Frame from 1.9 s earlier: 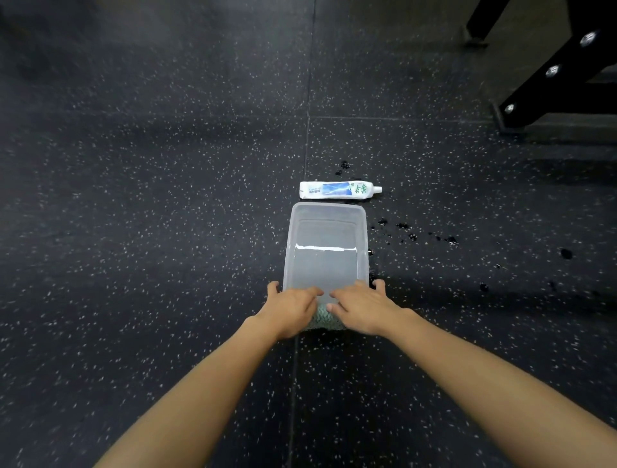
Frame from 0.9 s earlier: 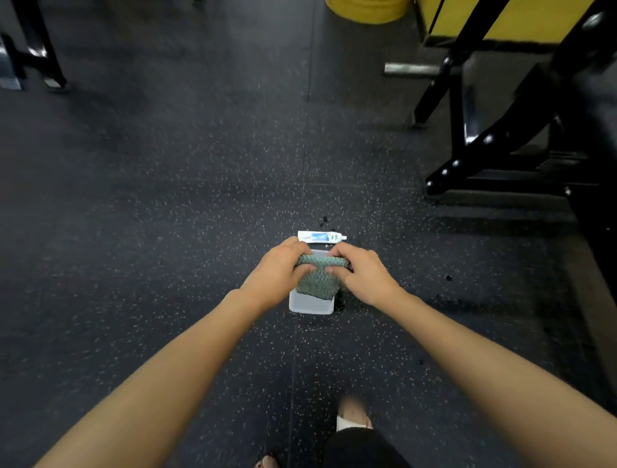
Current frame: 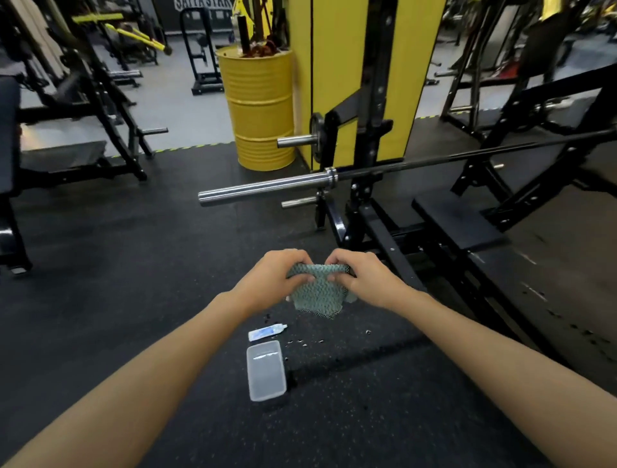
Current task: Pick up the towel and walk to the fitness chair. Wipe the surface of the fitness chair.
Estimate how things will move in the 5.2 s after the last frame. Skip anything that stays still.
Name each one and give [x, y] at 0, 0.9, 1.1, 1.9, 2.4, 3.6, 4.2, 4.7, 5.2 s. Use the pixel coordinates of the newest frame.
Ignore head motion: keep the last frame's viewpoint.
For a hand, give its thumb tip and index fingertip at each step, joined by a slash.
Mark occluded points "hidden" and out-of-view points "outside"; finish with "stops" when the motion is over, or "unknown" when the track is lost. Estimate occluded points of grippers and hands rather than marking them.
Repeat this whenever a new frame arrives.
green towel: [320, 289] [570, 228] [566, 202] [514, 180] [478, 200] [449, 203] [433, 200] [434, 198] [446, 198]
left hand: [311, 276]/[311, 273] [557, 220]/[551, 217] [553, 195]/[551, 193] [502, 177]/[502, 177] [466, 195]/[467, 195] [435, 204]/[425, 198] [433, 205]/[422, 198] [432, 205]/[419, 196] [429, 209]/[420, 196]
right hand: [329, 277]/[327, 275] [574, 223]/[577, 220] [571, 198]/[571, 196] [517, 178]/[517, 177] [482, 196]/[478, 195] [442, 203]/[441, 197] [427, 200]/[423, 194] [426, 198]/[424, 192] [441, 198]/[438, 192]

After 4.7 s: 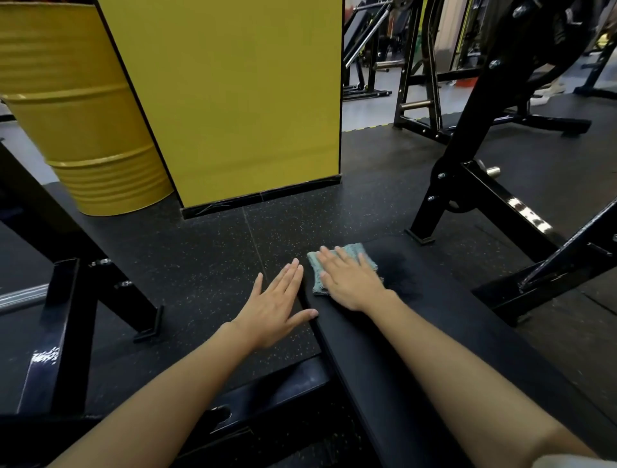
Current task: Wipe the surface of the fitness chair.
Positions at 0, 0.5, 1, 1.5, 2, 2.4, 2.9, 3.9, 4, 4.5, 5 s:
green towel: [341, 268] [379, 262] [358, 269] [393, 257] [397, 263] [379, 275] [408, 271] [390, 291] [373, 300] [385, 301] [377, 313]
left hand: [318, 309]/[300, 263] [316, 318]/[301, 263] [330, 298]/[320, 262] [323, 292]/[322, 262] [324, 293]/[322, 261] [324, 291]/[323, 261] [323, 289]/[321, 261] [313, 286]/[324, 267] [313, 287]/[323, 267] [319, 290]/[324, 268] [324, 292]/[331, 270]
right hand: [322, 269]/[319, 247] [367, 262]/[360, 243] [348, 271]/[337, 250] [376, 257]/[373, 237] [386, 263]/[380, 243] [362, 277]/[357, 253] [394, 272]/[388, 251] [373, 293]/[366, 268] [356, 301]/[349, 273] [373, 303]/[362, 276] [359, 316]/[350, 285]

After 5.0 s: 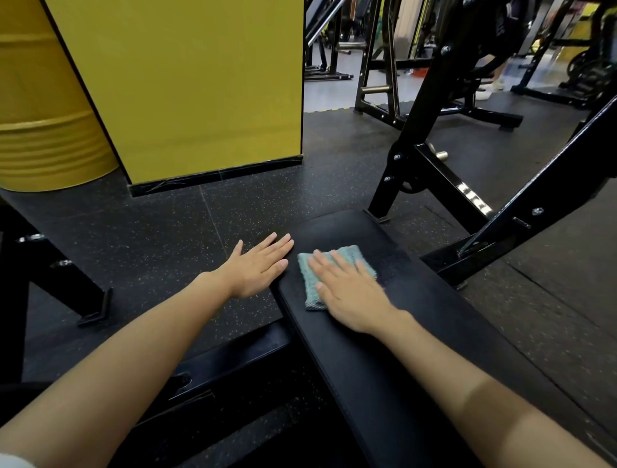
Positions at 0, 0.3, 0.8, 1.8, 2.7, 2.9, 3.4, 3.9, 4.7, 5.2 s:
green towel: [335, 277] [345, 271] [392, 266] [348, 315] [336, 341] [322, 318] [359, 326] [400, 291] [409, 277] [417, 319]
left hand: [285, 260]/[292, 239] [285, 261]/[293, 239] [286, 262]/[293, 239] [288, 267]/[297, 245] [286, 269]/[299, 249] [286, 268]/[300, 249] [288, 273]/[300, 252] [301, 286]/[314, 261] [311, 293]/[325, 266] [345, 324]/[365, 298]
right hand: [319, 280]/[310, 252] [334, 272]/[323, 247] [377, 267]/[370, 242] [338, 324]/[320, 284] [326, 353]/[301, 309] [306, 321]/[291, 287] [352, 335]/[329, 296] [382, 291]/[375, 262] [392, 277]/[388, 252] [402, 320]/[392, 284]

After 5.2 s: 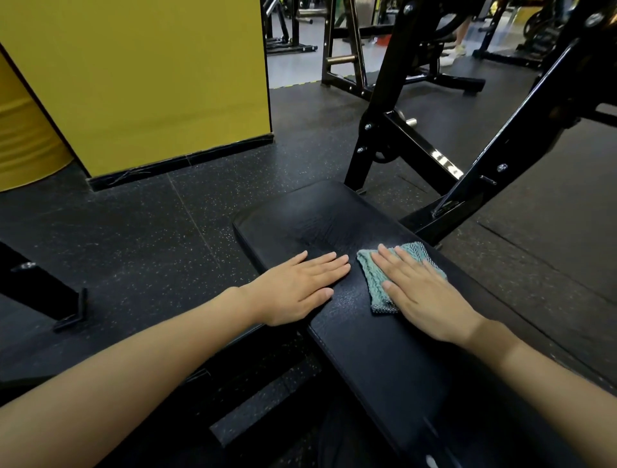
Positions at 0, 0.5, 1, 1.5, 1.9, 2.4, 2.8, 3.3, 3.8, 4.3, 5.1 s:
green towel: [399, 276] [407, 259] [418, 269] [425, 307] [419, 263] [402, 328] [387, 317] [371, 334] [406, 294] [398, 341] [497, 331]
left hand: [331, 289]/[348, 262] [334, 287]/[351, 260] [336, 285]/[353, 262] [335, 285]/[353, 260] [336, 279]/[352, 254] [334, 279]/[352, 253] [333, 280]/[351, 253] [333, 278]/[351, 253] [333, 280]/[351, 253] [339, 285]/[352, 254] [383, 290]/[398, 261]
right hand: [385, 279]/[373, 246] [390, 258]/[384, 232] [402, 267]/[393, 239] [418, 316]/[396, 272] [404, 261]/[397, 234] [382, 337]/[367, 297] [378, 324]/[353, 282] [358, 348]/[330, 298] [390, 295]/[376, 262] [390, 353]/[363, 304] [489, 335]/[465, 291]

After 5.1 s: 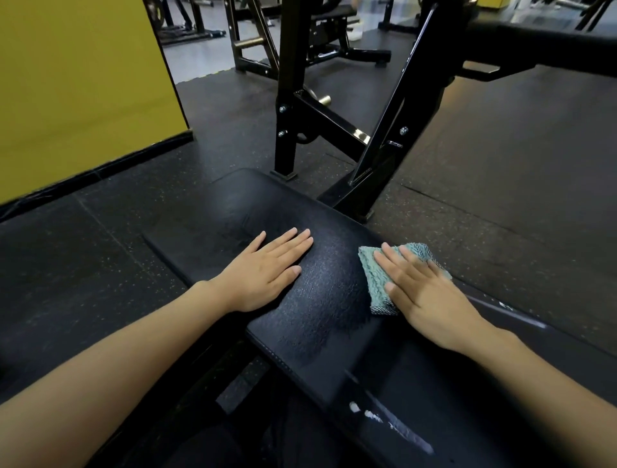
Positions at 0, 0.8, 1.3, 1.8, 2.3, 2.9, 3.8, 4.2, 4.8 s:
green towel: [400, 277] [417, 277] [398, 269] [437, 284] [387, 259] [449, 295] [440, 290] [383, 261] [492, 317]
left hand: [297, 265]/[312, 235] [297, 261]/[314, 233] [300, 262]/[312, 234] [299, 265]/[312, 238] [311, 266]/[319, 241] [316, 265]/[332, 239] [330, 262]/[340, 238] [326, 269]/[339, 242] [325, 269]/[339, 246]
right hand: [391, 283]/[373, 248] [395, 270]/[397, 243] [374, 263]/[381, 235] [423, 285]/[411, 250] [366, 256]/[374, 224] [426, 295]/[429, 271] [418, 290]/[423, 265] [362, 258]/[371, 240] [466, 313]/[480, 292]

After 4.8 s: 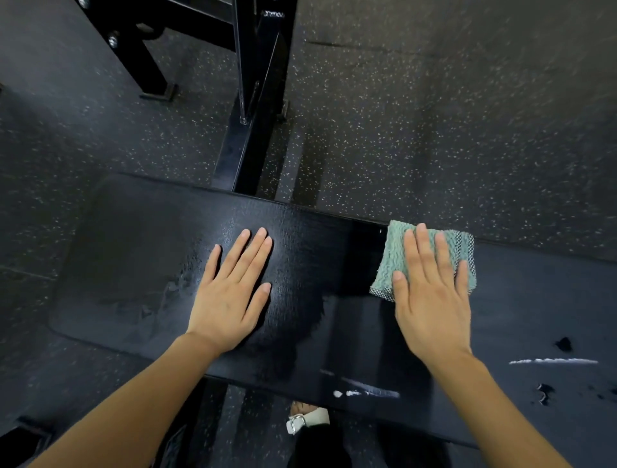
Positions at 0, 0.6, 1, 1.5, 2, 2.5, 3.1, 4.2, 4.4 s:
green towel: [424, 262] [417, 256] [448, 256] [414, 252] [421, 254] [486, 266] [367, 250] [346, 291] [402, 300]
left hand: [265, 280]/[267, 241] [284, 277]/[291, 238] stops
right hand: [403, 271]/[412, 233] [397, 263]/[401, 224] [419, 258]/[442, 222] [394, 259]/[402, 217] [391, 259]/[416, 225] [462, 274]/[478, 235] [343, 257]/[351, 216] [323, 302]/[333, 261] [380, 315]/[389, 272]

